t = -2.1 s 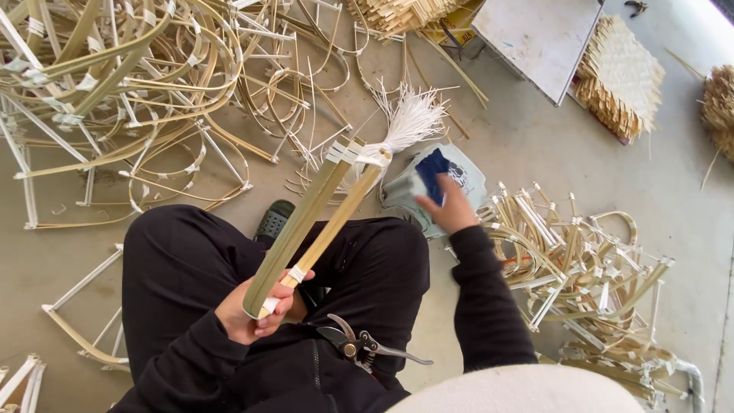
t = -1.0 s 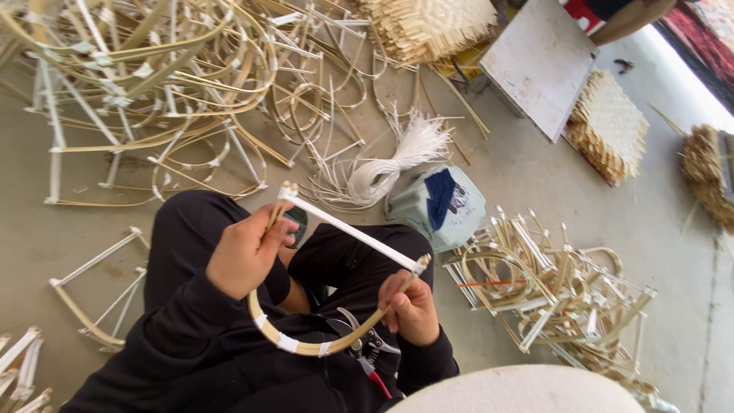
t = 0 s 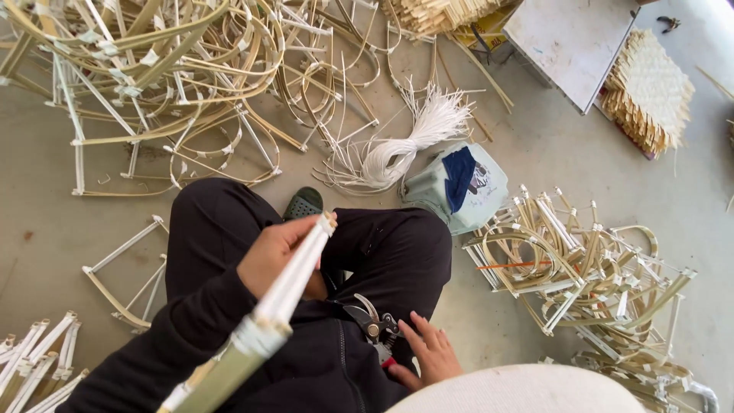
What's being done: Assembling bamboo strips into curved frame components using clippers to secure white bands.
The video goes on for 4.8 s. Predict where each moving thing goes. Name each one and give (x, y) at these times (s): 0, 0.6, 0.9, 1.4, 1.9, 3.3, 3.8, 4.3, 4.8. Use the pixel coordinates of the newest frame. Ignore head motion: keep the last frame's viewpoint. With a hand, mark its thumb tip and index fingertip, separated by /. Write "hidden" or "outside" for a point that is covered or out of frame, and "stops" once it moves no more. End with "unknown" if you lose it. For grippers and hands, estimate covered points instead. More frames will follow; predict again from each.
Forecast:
curved bamboo frame with white crossbar: (258, 327) (269, 263) (243, 308) (241, 332) (240, 331) (336, 365) (355, 320) (358, 261) (284, 240)
red-handled pruning shears: (378, 333) (378, 333) (378, 333) (378, 333) (378, 333) (390, 326) (379, 305) (370, 283) (360, 257)
left hand: (318, 246)/(336, 221) (298, 206)/(317, 180) (303, 304)/(319, 270) (319, 359)/(320, 339) (324, 358)/(323, 343) (353, 285)/(363, 293) (363, 284)/(363, 291) (356, 256)/(363, 262) (278, 180)/(284, 161)
right hand: (393, 360)/(408, 313) (386, 280)/(380, 266) (337, 283)/(338, 304) (348, 317)/(355, 340) (337, 352)/(352, 373) (386, 385)/(381, 320) (383, 364)/(380, 315) unknown

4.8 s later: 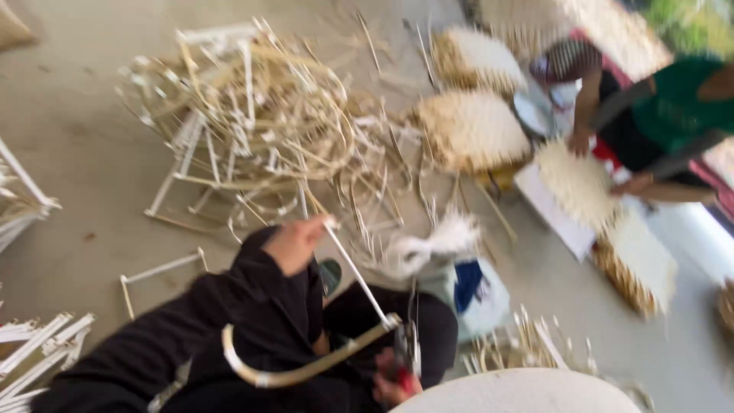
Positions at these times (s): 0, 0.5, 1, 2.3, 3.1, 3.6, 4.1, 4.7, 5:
curved bamboo frame with white crossbar: (315, 310) (281, 390) (281, 405) outside hidden hidden hidden hidden hidden
red-handled pruning shears: (388, 333) (384, 304) (405, 389) (398, 406) outside stops
curved bamboo frame with white crossbar: hidden hidden hidden hidden hidden (523, 382) (464, 370) (433, 318) (419, 375)
curved bamboo frame with white crossbar: hidden hidden hidden hidden hidden hidden (508, 373) (481, 379) (481, 379)
left hand: (324, 255)/(334, 241) (326, 328)/(348, 313) (354, 352)/(363, 366) (362, 376)/(351, 395) (255, 204)/(247, 210) (223, 282)/(217, 273) (324, 291)/(323, 293) (352, 340)/(366, 318) (329, 318)/(343, 295)

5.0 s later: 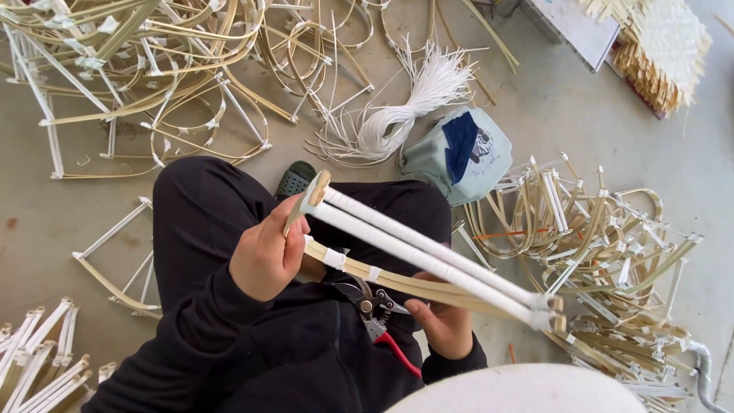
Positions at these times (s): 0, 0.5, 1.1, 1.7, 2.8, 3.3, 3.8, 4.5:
red-handled pruning shears: (378, 319) (378, 319) (378, 319) (378, 319) (394, 314) (424, 298) (399, 298) (391, 269)
curved bamboo frame with white crossbar: (413, 255) (400, 251) (362, 238) (357, 230) (327, 332) (345, 335) (361, 335) (332, 311)
left hand: (296, 223)/(303, 194) (296, 226)/(300, 210) (312, 203)/(303, 173) (305, 167)/(307, 160) (351, 251)/(367, 250) (369, 261)/(381, 258) (366, 266)/(374, 267) (358, 245)/(368, 242)
right hand: (417, 304)/(442, 272) (398, 322)/(409, 304) (423, 251)/(417, 226) (398, 278)/(404, 247) (405, 352)/(397, 324) (420, 351)/(412, 312) (405, 356)/(397, 289) (390, 280)/(393, 271)

